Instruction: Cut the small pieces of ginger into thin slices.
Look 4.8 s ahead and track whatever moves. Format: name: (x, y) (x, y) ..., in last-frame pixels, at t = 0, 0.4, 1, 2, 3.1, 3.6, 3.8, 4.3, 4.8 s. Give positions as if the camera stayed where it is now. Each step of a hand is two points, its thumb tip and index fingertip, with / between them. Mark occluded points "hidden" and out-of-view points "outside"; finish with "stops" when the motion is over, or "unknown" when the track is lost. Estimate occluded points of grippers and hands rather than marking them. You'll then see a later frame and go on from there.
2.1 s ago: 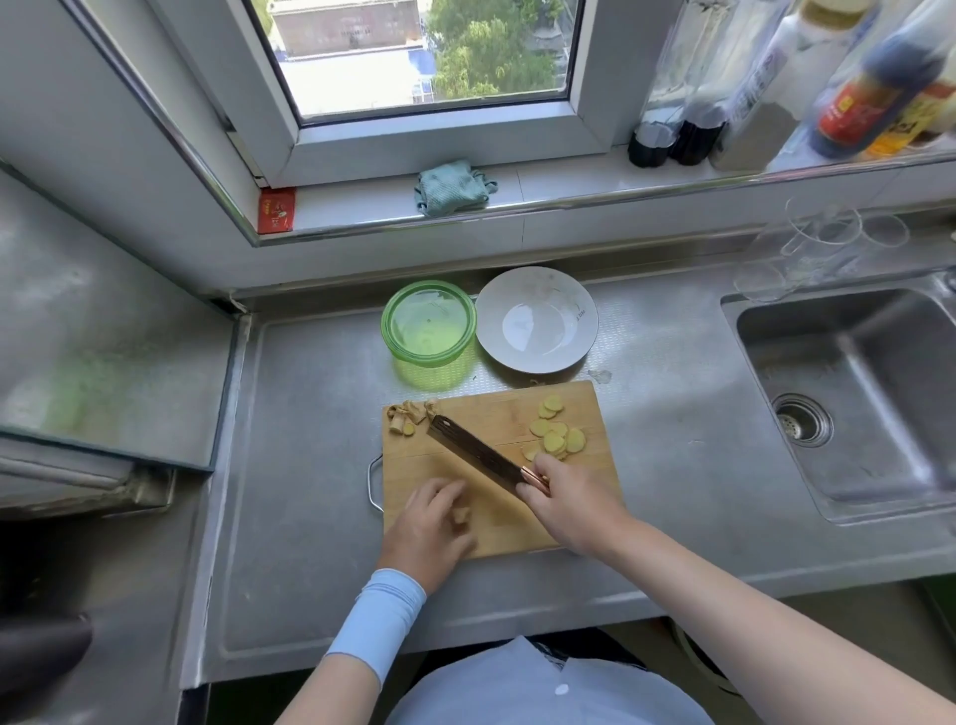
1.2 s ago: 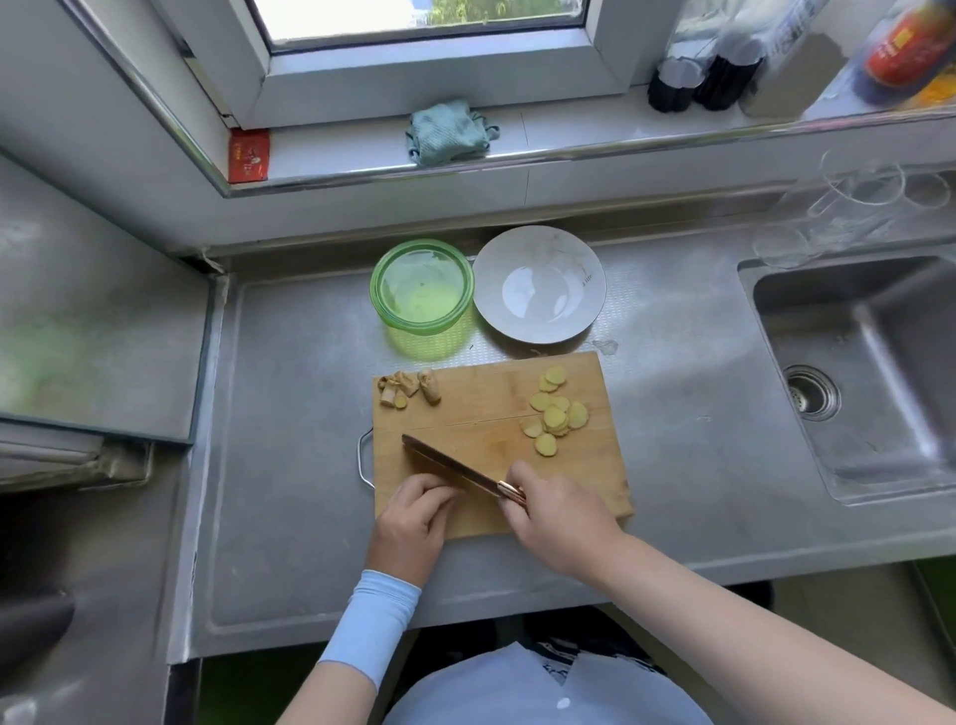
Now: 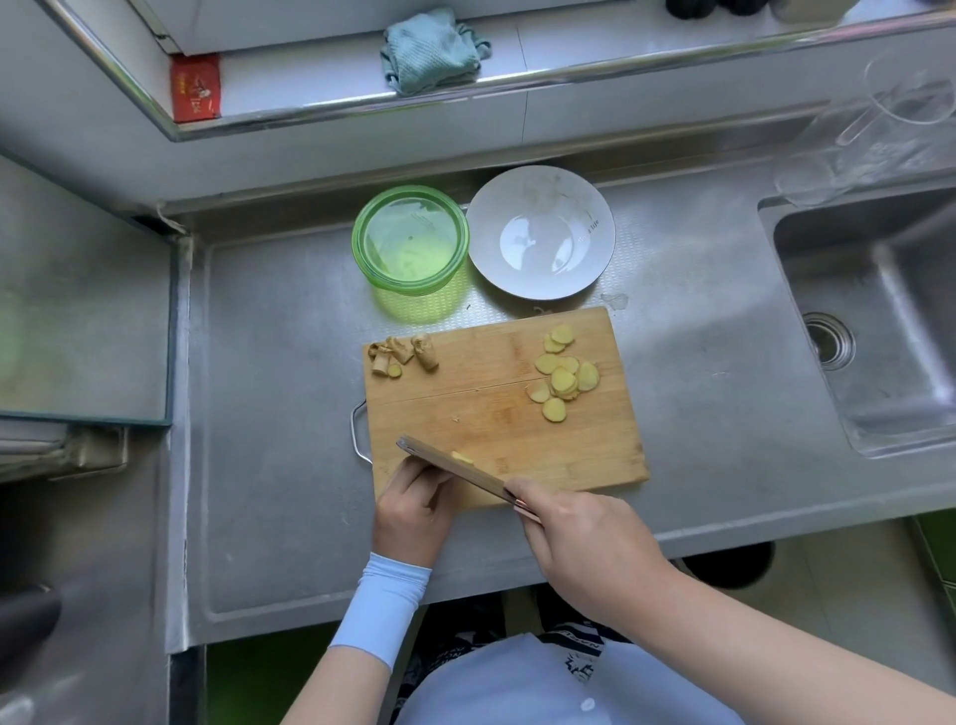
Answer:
steel cleaver: (454, 466) (460, 465) (460, 464) (453, 465) (458, 462) (436, 449) (445, 452) (461, 470) (460, 471)
right hand: (520, 514)/(507, 491) (526, 510)/(512, 488) (526, 504)/(509, 489) (522, 513)/(506, 496) (525, 501)/(512, 489) (500, 485)/(498, 478) (508, 496)/(500, 487) (531, 521)/(526, 508) (530, 523)/(523, 511)

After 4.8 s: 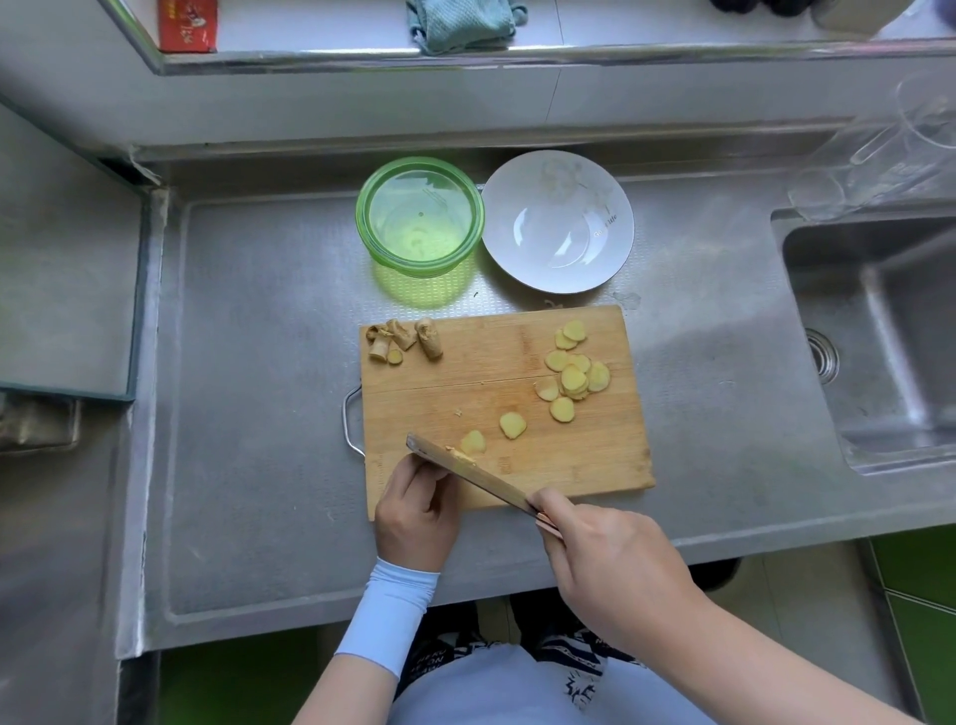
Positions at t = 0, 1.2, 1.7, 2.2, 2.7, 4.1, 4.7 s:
steel cleaver: (468, 471) (479, 463) (526, 359) (519, 368) (481, 404) (484, 407) (479, 414)
short ginger chunk: hidden (489, 371) (479, 355) (460, 428) (454, 442) (447, 456) (442, 464)
left hand: (439, 464)/(444, 467) (425, 467)/(446, 469) (467, 386)/(478, 349) (455, 417)/(458, 411) (453, 449)/(463, 442) (449, 466)/(447, 438) (431, 470)/(438, 462)
right hand: (542, 530)/(534, 517) (550, 524)/(542, 517) (571, 421)/(570, 420) (566, 430)/(571, 438) (531, 459)/(531, 453) (531, 459)/(537, 470) (528, 463)/(529, 473)

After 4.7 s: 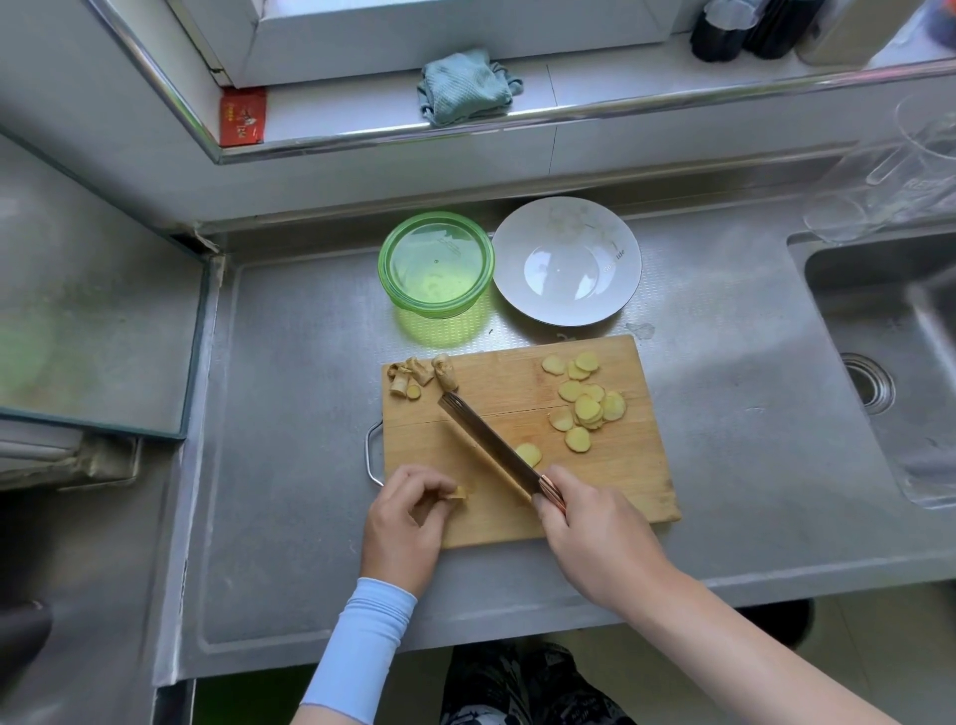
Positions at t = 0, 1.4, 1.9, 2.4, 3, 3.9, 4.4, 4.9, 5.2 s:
steel cleaver: (488, 442) (478, 445) (470, 449) (459, 459) (462, 463) (462, 457) (467, 457) (467, 453) (472, 465)
short ginger chunk: (456, 493) (462, 466) (469, 468) hidden hidden hidden hidden hidden hidden
left hand: (447, 501)/(452, 492) (467, 473)/(460, 466) (463, 467)/(461, 468) (454, 461)/(457, 471) (451, 459)/(455, 471) (455, 459)/(459, 471) (456, 463)/(458, 472) (459, 465)/(460, 471) (454, 455)/(456, 469)
right hand: (537, 491)/(539, 501) (523, 490)/(529, 505) (522, 492)/(531, 500) (520, 519)/(514, 510) (526, 520)/(523, 517) (520, 512)/(520, 515) (525, 513)/(527, 518) (521, 510)/(519, 507) (538, 540)/(527, 527)

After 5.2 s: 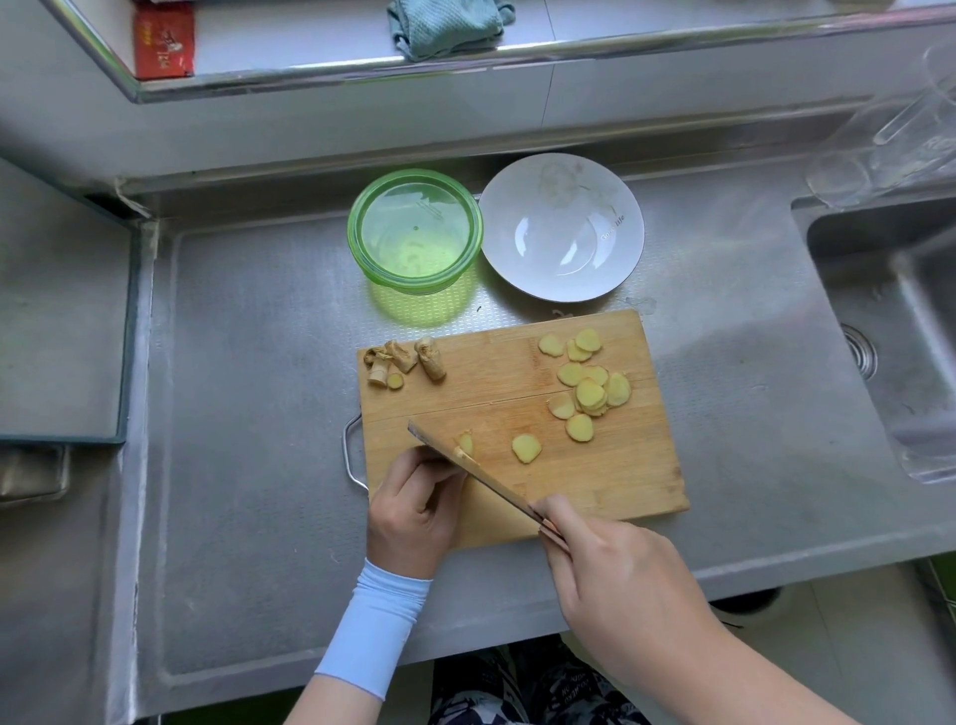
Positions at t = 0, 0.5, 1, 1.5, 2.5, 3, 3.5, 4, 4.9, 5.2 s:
steel cleaver: (471, 466) (473, 470) (464, 461) (444, 443) (470, 466) (468, 466) (464, 457) (457, 454) (443, 442) (445, 408)
right hand: (549, 549)/(537, 535) (548, 541)/(544, 532) (532, 523)/(534, 526) (508, 500)/(507, 497) (542, 540)/(540, 532) (539, 532)/(545, 530) (536, 519)/(544, 526) (529, 509)/(534, 516) (507, 492)/(517, 494) (499, 454)/(529, 476)

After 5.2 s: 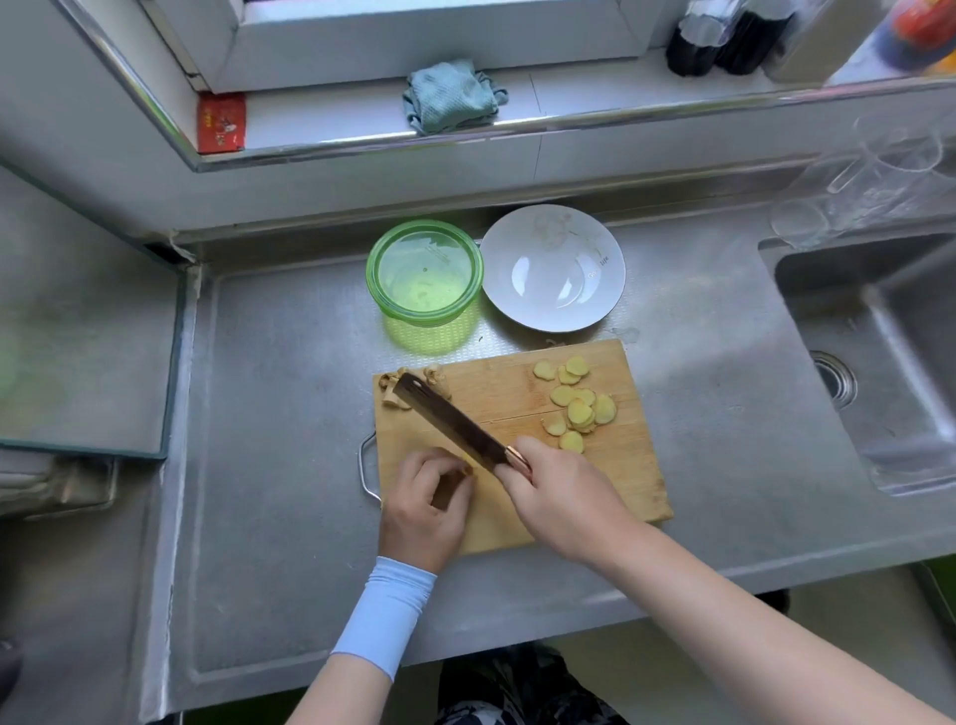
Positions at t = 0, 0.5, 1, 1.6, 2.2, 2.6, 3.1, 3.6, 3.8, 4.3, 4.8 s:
steel cleaver: (450, 422) (499, 428) (512, 450) (526, 466) (559, 466) (552, 417) (511, 418) (533, 411) (543, 402) (529, 397) (495, 426)
short ginger chunk: hidden hidden hidden hidden hidden hidden hidden hidden hidden (455, 451) (429, 468)
left hand: (462, 475)/(459, 468) (454, 479)/(464, 471) (515, 447)/(514, 405) (521, 414)/(514, 406) (506, 415)/(500, 412) (481, 475)/(481, 449) (459, 459)/(455, 460) (487, 436)/(484, 432) (498, 428)/(494, 426) (444, 440)/(444, 458) (441, 489)/(437, 467)
right hand: (497, 462)/(523, 481) (555, 474)/(565, 446) (536, 483)/(552, 438) (585, 481)/(583, 437) (630, 473)/(624, 438) (615, 424)/(631, 457) (568, 436)/(578, 473) (589, 433)/(593, 470) (599, 424)/(599, 461) (587, 415)/(596, 451) (556, 442)/(559, 474)

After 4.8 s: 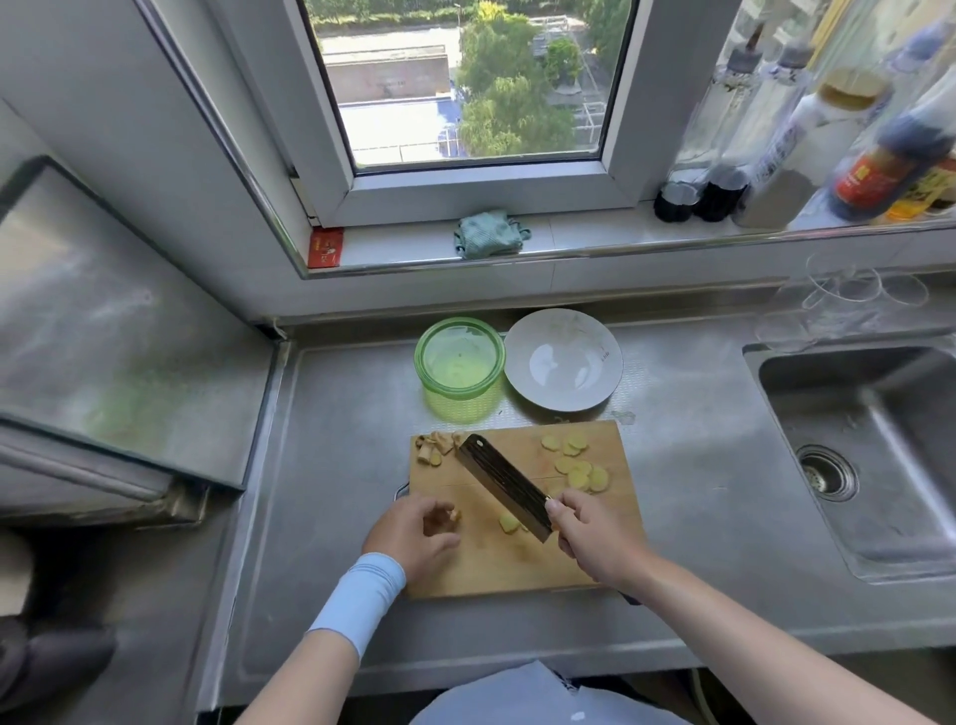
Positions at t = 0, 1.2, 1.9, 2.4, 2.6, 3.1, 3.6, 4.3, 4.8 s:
steel cleaver: (503, 483) (563, 463) (573, 466) (527, 458) (523, 459) (512, 463) (485, 476) (468, 500) (484, 509)
elongated knob of ginger: (460, 439) (460, 439) (460, 439) (488, 477) (488, 518) (480, 519) (473, 520) (472, 528) hidden
left hand: (458, 534)/(457, 516) (514, 462)/(522, 447) (480, 502)/(491, 484) (486, 481)/(469, 486) (491, 528)/(473, 522) (466, 542)/(491, 533) (483, 528)/(470, 522) (475, 526)/(477, 527) (468, 544)/(476, 523)
right hand: (550, 499)/(552, 526) (596, 499)/(599, 521) (597, 501)/(592, 522) (553, 487)/(561, 508) (549, 492)/(557, 507) (540, 492)/(552, 506) (521, 509)/(528, 509) (518, 535)/(502, 510) (550, 550)/(527, 520)

